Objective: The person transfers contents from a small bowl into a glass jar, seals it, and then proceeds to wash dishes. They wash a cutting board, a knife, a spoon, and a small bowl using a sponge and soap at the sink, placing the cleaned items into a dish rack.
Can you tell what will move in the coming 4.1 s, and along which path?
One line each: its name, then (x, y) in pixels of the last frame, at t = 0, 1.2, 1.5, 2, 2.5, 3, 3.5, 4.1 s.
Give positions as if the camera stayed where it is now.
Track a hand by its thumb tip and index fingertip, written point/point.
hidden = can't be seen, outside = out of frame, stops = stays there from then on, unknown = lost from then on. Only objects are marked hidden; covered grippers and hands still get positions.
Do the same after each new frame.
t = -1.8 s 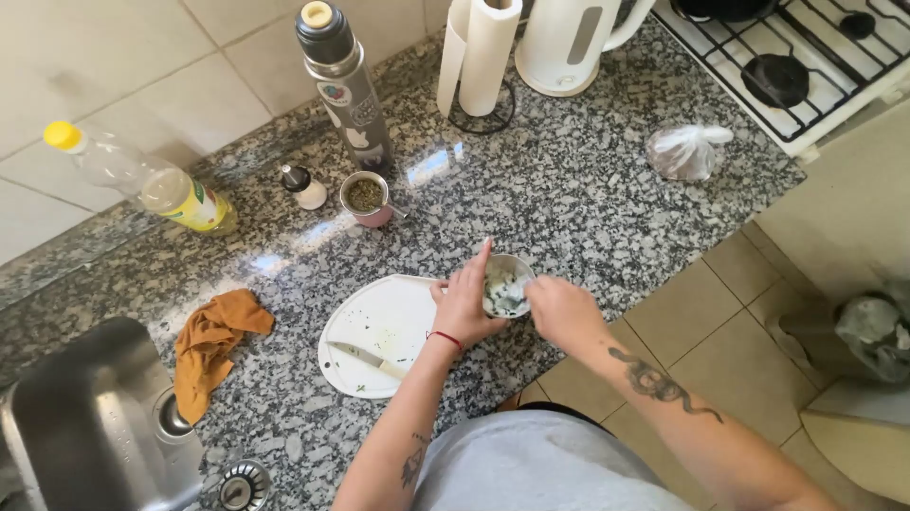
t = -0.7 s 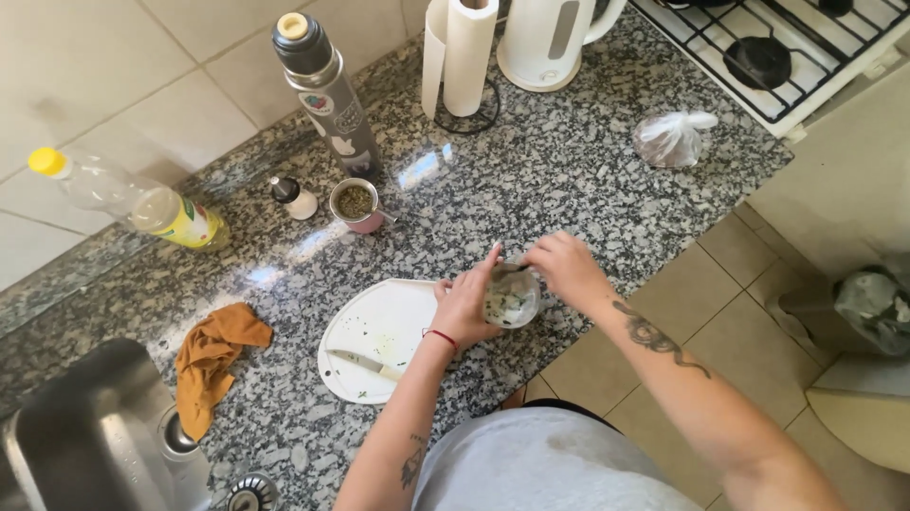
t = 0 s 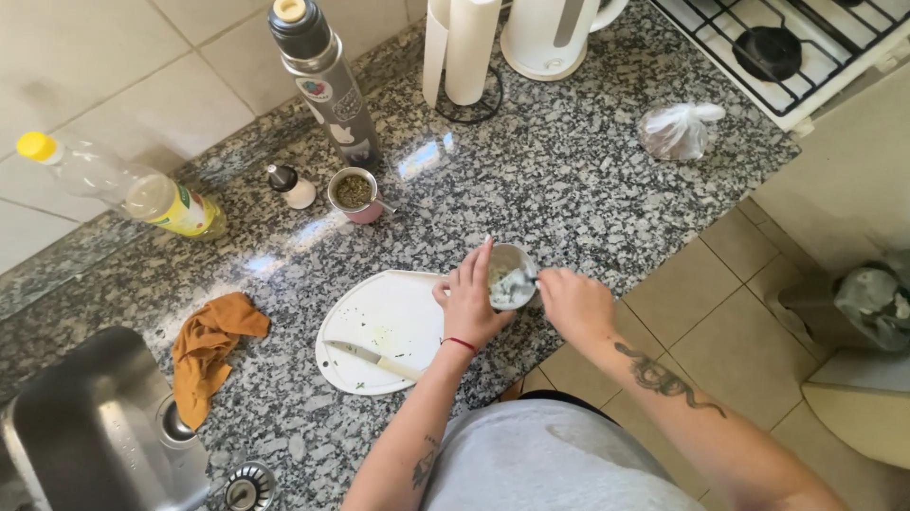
left hand: (508, 313)/(487, 241) (511, 317)/(482, 237) (509, 319)/(486, 240) (471, 314)/(465, 314) (343, 417)/(353, 396) (391, 402)/(362, 358) (511, 453)/(518, 414) outside/(576, 504)
right hand: (538, 286)/(541, 283) (537, 290)/(528, 284) (540, 277)/(530, 271) (519, 289)/(524, 289) (386, 369)/(364, 344) (357, 405)/(335, 369) (428, 387)/(412, 364) outside

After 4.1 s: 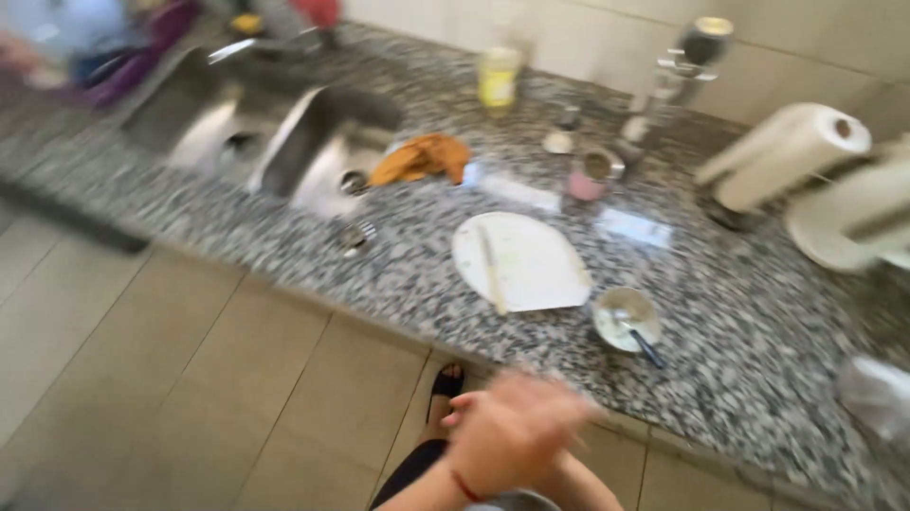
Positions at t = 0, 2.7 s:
left hand: (565, 420)/(590, 403) outside
right hand: (516, 413)/(462, 407) outside

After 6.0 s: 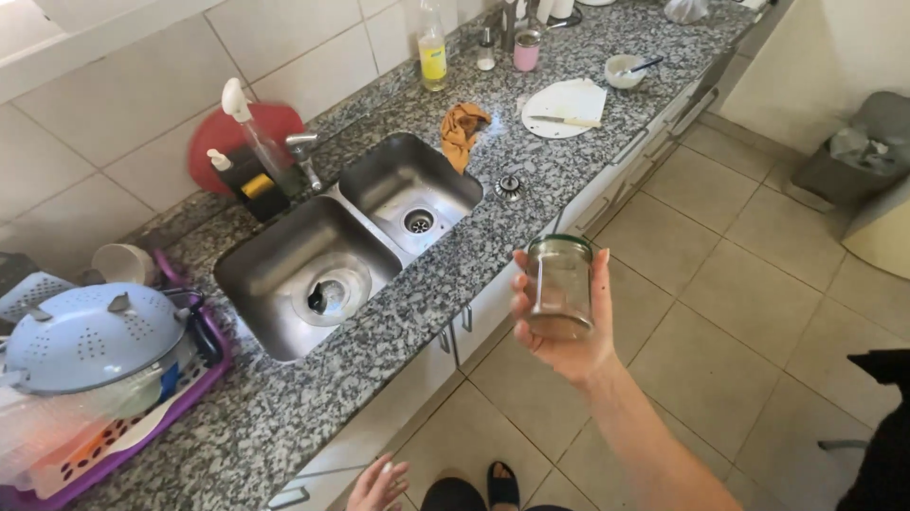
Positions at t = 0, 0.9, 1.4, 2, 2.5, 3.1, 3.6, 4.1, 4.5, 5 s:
glass jar: (559, 288) (520, 154) (536, 83) (558, 69) (580, 55) (540, 91) (636, 85) (792, 64) (770, 37) (733, 18)
green jar lid: (560, 246) (498, 103) (472, 99) (483, 99) (482, 100) (507, 112) (612, 90) (697, 82) (648, 29) (636, 9)
left hand: (387, 460)/(393, 456) (515, 87)/(514, 72) (468, 67)/(481, 69) (486, 63)/(501, 73) (455, 62)/(489, 69) (528, 85)/(512, 79) (638, 60)/(617, 59) (713, 51)/(714, 60) (646, 10)/(649, 10) outside
right hand: (604, 252)/(519, 256) (503, 146)/(510, 92) (521, 66)/(529, 6) outside/(555, 4) outside/(520, 10) (575, 25)/(522, 50) (688, 26)/(625, 48) (773, 41)/(814, 1) (766, 14)/outside outside

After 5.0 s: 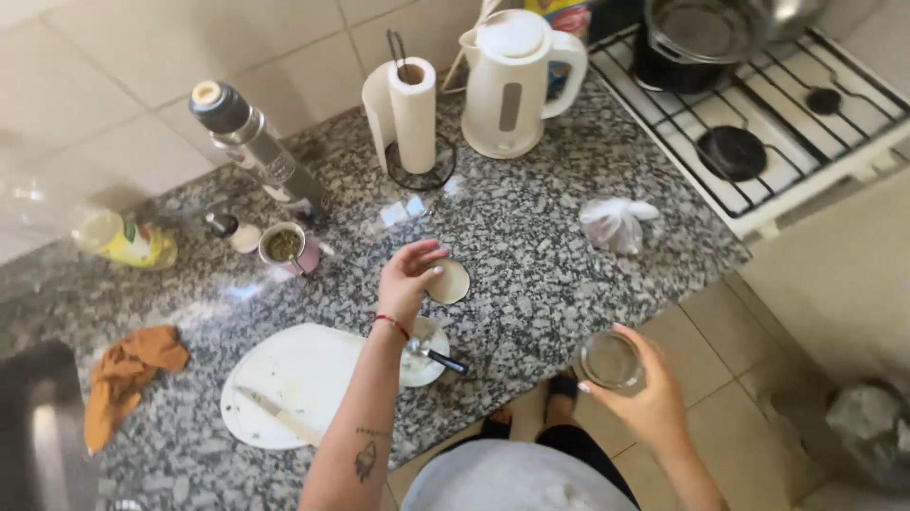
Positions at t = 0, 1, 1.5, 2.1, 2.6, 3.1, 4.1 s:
glass jar: (610, 361) (522, 252) stops
clear plastic bag of seeds: (614, 224) (614, 224) (614, 224) (626, 214) (614, 290) (581, 317) (569, 311)
left hand: (440, 268)/(436, 245) (437, 246)/(426, 246) (571, 232)/(595, 198) (522, 280)/(514, 254) (616, 297)/(603, 278) (554, 307)/(552, 313) (564, 303)/(559, 309)
right hand: (585, 384)/(615, 328) (565, 217)/(556, 200) (570, 194)/(522, 201) (636, 211)/(634, 196) (631, 274)/(626, 238) (621, 284)/(620, 276) (576, 309)/(596, 288)

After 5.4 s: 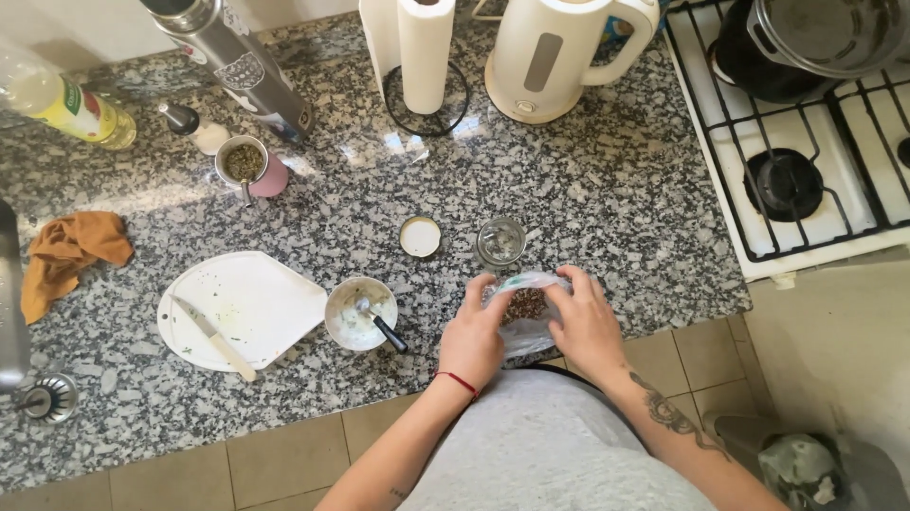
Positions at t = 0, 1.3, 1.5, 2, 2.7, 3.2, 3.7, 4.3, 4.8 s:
clear plastic bag of seeds: (526, 308) (547, 312) (533, 301) (602, 254) (630, 204) (643, 229) (616, 233) (588, 228) (556, 220)
left hand: (487, 330)/(510, 293) (555, 360)/(577, 276) (552, 300)/(554, 288) (623, 228)/(635, 185) (538, 222)/(555, 152) (611, 216)/(606, 191) (551, 212)/(560, 201) (516, 235)/(522, 208) (495, 240)/(496, 215)
right hand: (555, 322)/(543, 294) (596, 291)/(584, 276) (583, 328)/(577, 299) (644, 264)/(590, 226) (671, 228)/(677, 182) (652, 261)/(660, 212) (640, 256)/(646, 233) (619, 247)/(621, 219) (587, 229)/(581, 196)

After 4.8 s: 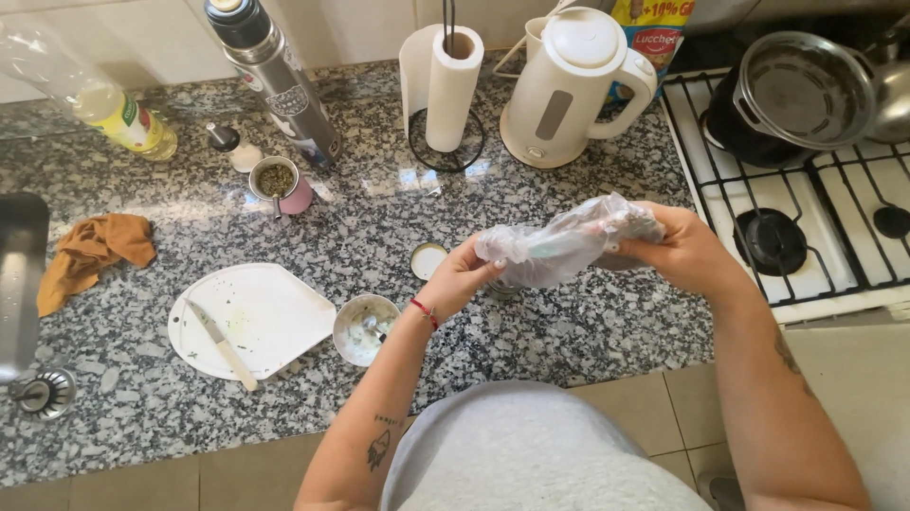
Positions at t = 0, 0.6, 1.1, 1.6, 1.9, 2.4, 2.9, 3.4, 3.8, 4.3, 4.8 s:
clear plastic bag of seeds: (566, 243) (550, 239) (545, 239) (548, 243) (557, 251) (564, 273) (564, 242) (550, 238) (540, 235) (536, 255) (539, 231)
left hand: (507, 261)/(509, 239) (500, 260)/(500, 243) (497, 263)/(497, 242) (495, 264)/(497, 245) (499, 265)/(502, 243) (505, 266)/(510, 249) (503, 255)/(502, 241) (514, 271)/(502, 243) (495, 264)/(484, 243) (492, 264)/(482, 242) (496, 258)/(483, 235)
right hand: (594, 252)/(589, 223) (585, 249)/(574, 224) (585, 253)/(571, 221) (574, 225)/(578, 206) (593, 248)/(605, 204) (567, 244)/(559, 218) (607, 215)/(614, 178) (589, 204)/(592, 186) (593, 290)/(587, 195) (556, 292)/(540, 218) (528, 260)/(548, 262)

